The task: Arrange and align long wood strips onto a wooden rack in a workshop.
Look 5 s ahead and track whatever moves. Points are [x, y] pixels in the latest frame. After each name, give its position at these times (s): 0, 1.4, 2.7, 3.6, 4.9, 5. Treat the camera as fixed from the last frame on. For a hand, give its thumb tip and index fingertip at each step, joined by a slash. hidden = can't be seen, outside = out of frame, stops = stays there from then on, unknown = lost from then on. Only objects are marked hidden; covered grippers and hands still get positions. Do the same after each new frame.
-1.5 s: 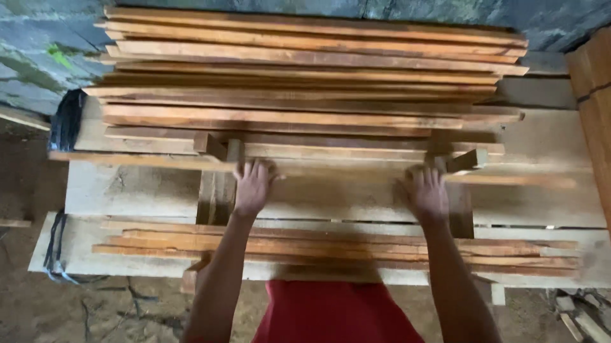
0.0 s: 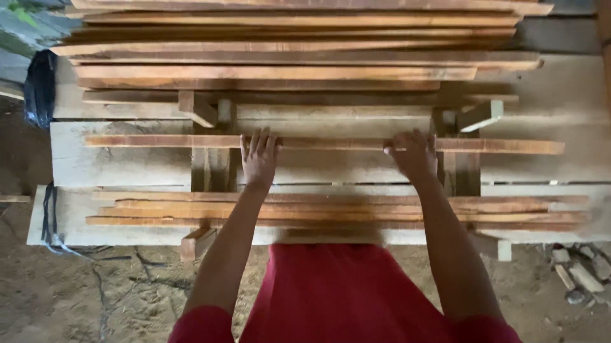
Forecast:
long wood strip: [325, 144] [327, 172] [328, 180] stops
long wood strip with pointed tip: [294, 34] [294, 34] [294, 34] [308, 34] [319, 119] [321, 124]
left hand: [283, 145]/[276, 135] [282, 166]/[273, 156] [281, 136]/[276, 143] [259, 67]/[254, 47] [279, 137]/[261, 131] [284, 139]/[270, 130]
right hand: [388, 150]/[395, 137] [389, 168]/[395, 169] [395, 136]/[401, 143] [371, 56]/[382, 42] [424, 110]/[435, 112] [379, 138]/[395, 125]

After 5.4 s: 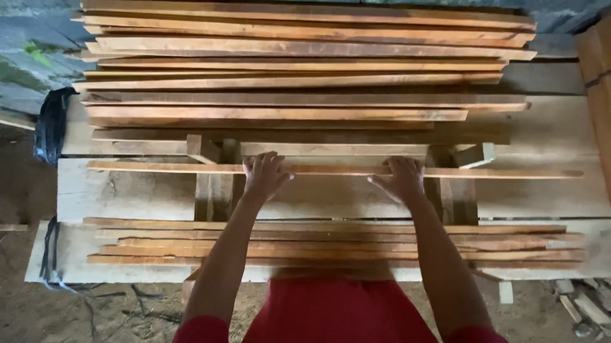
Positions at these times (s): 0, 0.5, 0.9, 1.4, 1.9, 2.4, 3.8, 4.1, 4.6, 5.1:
long wood strip with pointed tip: [332, 171] [333, 173] [334, 175] [329, 193] [334, 203] [341, 219] [335, 224] [334, 217] stops
left hand: [289, 175]/[284, 156] [285, 167]/[278, 153] [274, 172]/[277, 153] [275, 196]/[274, 176] [272, 199]/[269, 186] [277, 198]/[274, 203] [279, 200]/[271, 201] [275, 196]/[270, 200] [265, 187]/[256, 189] [269, 189]/[257, 194]
right hand: [374, 177]/[384, 163] [378, 168]/[386, 156] [379, 173]/[383, 163] [384, 184]/[388, 177] [373, 196]/[383, 186] [375, 196]/[380, 197] [378, 194]/[384, 200] [377, 193]/[384, 202] [385, 195]/[393, 203] [383, 185]/[391, 193]

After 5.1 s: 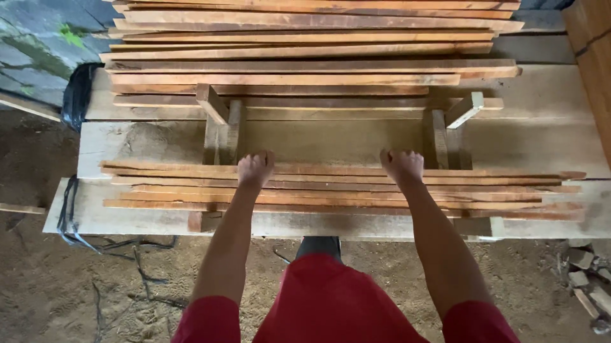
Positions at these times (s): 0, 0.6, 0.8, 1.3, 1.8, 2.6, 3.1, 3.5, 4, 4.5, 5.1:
long wood strip with pointed tip: [339, 171] [342, 153] stops
long orange wood strip: hidden outside outside outside [318, 4] [318, 17] [322, 40] [330, 57] [336, 42] [325, 112] [330, 119]
long wood strip: hidden outside outside outside [318, 12] [312, 20] [314, 47] [316, 53] stops
left hand: [276, 158]/[264, 165] [274, 111]/[270, 112] [270, 85]/[265, 73] [267, 30]/[261, 2] [284, 48]/[267, 11] [288, 56]/[274, 27] [284, 68]/[273, 44] [261, 68]/[259, 48] [266, 54]/[258, 39] [258, 119]/[251, 108] [272, 121]/[267, 115]
right hand: [383, 155]/[391, 164] [399, 107]/[403, 111] [395, 81]/[398, 80] [381, 34]/[387, 6] [363, 30]/[383, 17] [365, 59]/[376, 35] [372, 65]/[380, 48] [384, 73]/[385, 56] [409, 63]/[416, 48] [390, 127]/[405, 113] [380, 124]/[388, 115]

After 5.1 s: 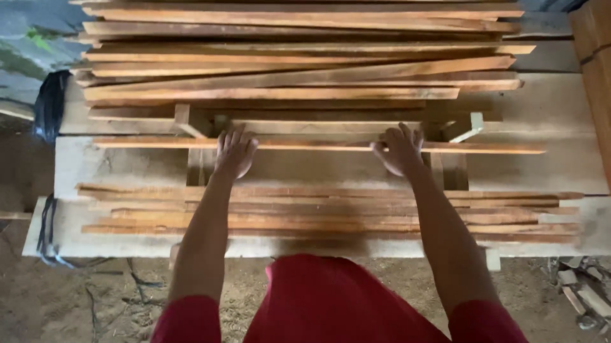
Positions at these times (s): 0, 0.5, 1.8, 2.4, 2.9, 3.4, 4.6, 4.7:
long orange wood strip: [319, 145] [322, 152] [321, 183] [317, 185] [317, 183] stops
left hand: [257, 145]/[252, 137] [257, 156]/[255, 143] [260, 171]/[257, 174] [263, 173]/[261, 175] [261, 171]/[258, 174] [266, 168]/[256, 180] [253, 107]/[246, 83] [254, 103]/[246, 85]
right hand: [373, 147]/[382, 136] [373, 156]/[380, 141] [368, 182]/[373, 176] [356, 200]/[372, 179] [366, 180]/[383, 179] [371, 162]/[382, 172] [368, 98]/[373, 85] [374, 93]/[382, 85]

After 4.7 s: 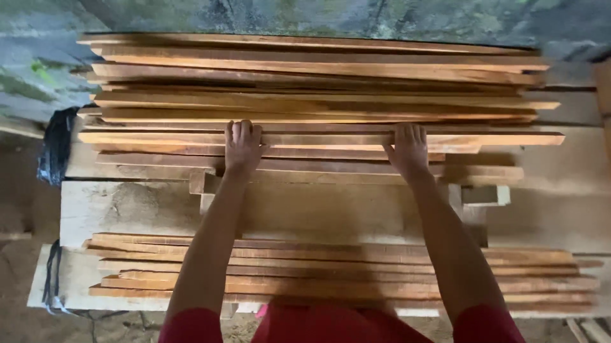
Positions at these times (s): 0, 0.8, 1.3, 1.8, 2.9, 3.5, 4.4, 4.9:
long wood strip: [322, 139] [333, 201] [331, 191] [332, 212] [331, 228] stops
left hand: [262, 146]/[254, 130] [278, 196]/[271, 180] [279, 180]/[274, 171] [282, 200]/[271, 189] [285, 214]/[270, 204] [279, 213]/[273, 213] stops
right hand: [386, 138]/[394, 132] [386, 200]/[399, 184] [386, 184]/[389, 177] [384, 205]/[397, 195] [384, 212]/[394, 214] [387, 213]/[392, 214] [370, 235]/[386, 220] [363, 256]/[376, 223]

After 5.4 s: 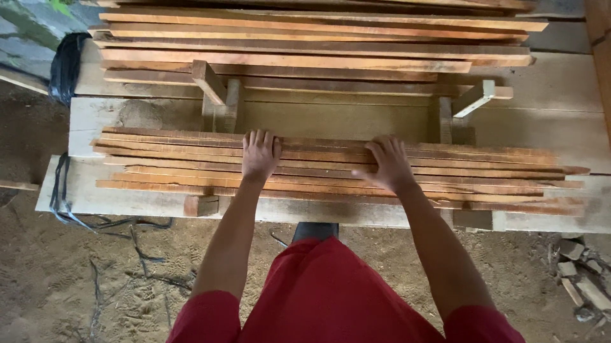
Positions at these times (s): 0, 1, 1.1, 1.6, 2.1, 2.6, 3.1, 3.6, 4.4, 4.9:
long orange wood strip: [327, 151] [327, 151] [327, 151] [327, 151] [327, 151] [331, 145] [333, 136] [332, 124] [330, 116] [330, 116]
long wood strip: [327, 144] [330, 139] [328, 133] [326, 119] [330, 112] stops
left hand: [276, 141]/[271, 138] [278, 138]/[278, 126] [276, 135]/[275, 126] [269, 126]/[258, 116] [267, 124]/[261, 109] [285, 148]/[282, 143] [280, 141]/[277, 133] [280, 144]/[271, 124] [287, 150]/[283, 149] [284, 152]/[282, 150]
right hand: [358, 170]/[367, 146] [374, 141]/[376, 126] [380, 139]/[379, 127] [389, 138]/[399, 122] [387, 139]/[402, 116] [370, 149]/[381, 143] [377, 134]/[385, 132] [387, 139]/[400, 125] [363, 160]/[371, 160] [362, 161]/[376, 144]

